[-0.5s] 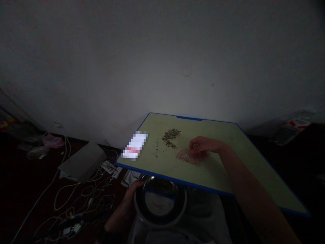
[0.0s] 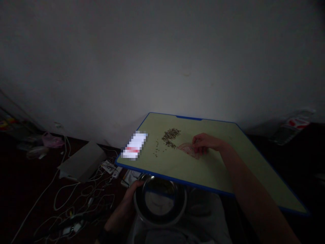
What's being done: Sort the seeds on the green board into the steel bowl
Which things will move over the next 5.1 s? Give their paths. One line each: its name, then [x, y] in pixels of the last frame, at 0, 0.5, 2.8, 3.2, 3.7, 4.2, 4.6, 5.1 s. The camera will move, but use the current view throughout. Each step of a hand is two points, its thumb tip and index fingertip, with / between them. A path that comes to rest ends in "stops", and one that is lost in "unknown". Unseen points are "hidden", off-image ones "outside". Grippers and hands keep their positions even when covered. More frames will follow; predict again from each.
clear pink plastic protractor: [190, 150] [192, 142] [165, 150] [175, 139] [160, 142] [177, 136] [174, 138] [172, 141]
right hand: [192, 147]/[194, 147] [193, 140]/[195, 141] [169, 148]/[169, 150] [179, 136]/[179, 138] [163, 141]/[164, 144] [183, 133]/[182, 134] [179, 137]/[178, 138] [177, 138]/[175, 139]

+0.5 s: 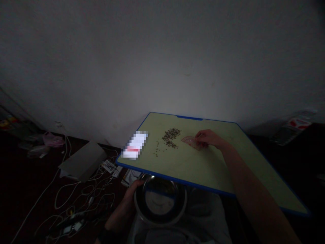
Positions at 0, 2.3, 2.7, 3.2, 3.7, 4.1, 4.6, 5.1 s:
clear pink plastic protractor: [192, 142] [165, 150] [175, 139] [160, 142] [177, 136] [174, 137] [173, 140] [171, 145]
right hand: [194, 140]/[196, 141] [169, 148]/[169, 150] [179, 136]/[179, 138] [164, 140]/[165, 144] [183, 133]/[183, 134] [180, 137]/[178, 138] [177, 138]/[175, 139] [175, 142]/[173, 143]

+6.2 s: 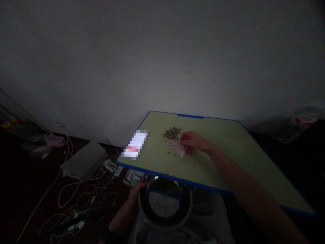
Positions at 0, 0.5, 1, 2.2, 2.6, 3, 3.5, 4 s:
clear pink plastic protractor: [176, 147] [175, 148] [180, 146] [174, 157] [170, 166] [168, 170] [185, 136] [183, 140]
right hand: [179, 145]/[182, 144] [178, 146]/[181, 145] [184, 143]/[185, 142] [177, 154]/[178, 153] [174, 163]/[175, 161] [172, 167]/[172, 165] [186, 132]/[187, 133] [183, 137]/[184, 138]

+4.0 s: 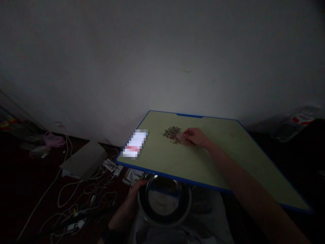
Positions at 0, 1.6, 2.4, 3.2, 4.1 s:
clear pink plastic protractor: [183, 139] [174, 142] stops
left hand: [146, 186]/[147, 183] [148, 180]/[152, 184] [147, 180]/[151, 182] unknown
right hand: [182, 136]/[183, 137] [178, 137]/[178, 139] [178, 138]/[178, 139] stops

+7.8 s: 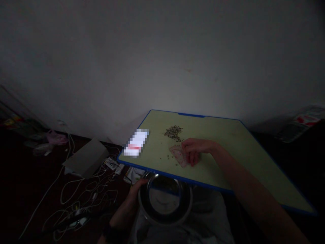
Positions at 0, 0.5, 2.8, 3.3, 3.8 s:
clear pink plastic protractor: [178, 155] [171, 157] [166, 161] [166, 167] [176, 140]
left hand: [148, 179]/[151, 182] [145, 181]/[148, 181] [146, 183]/[147, 181] stops
right hand: [182, 154]/[184, 155] [176, 156]/[179, 155] [172, 156]/[170, 157] [170, 163]/[170, 161] [182, 139]/[182, 138]

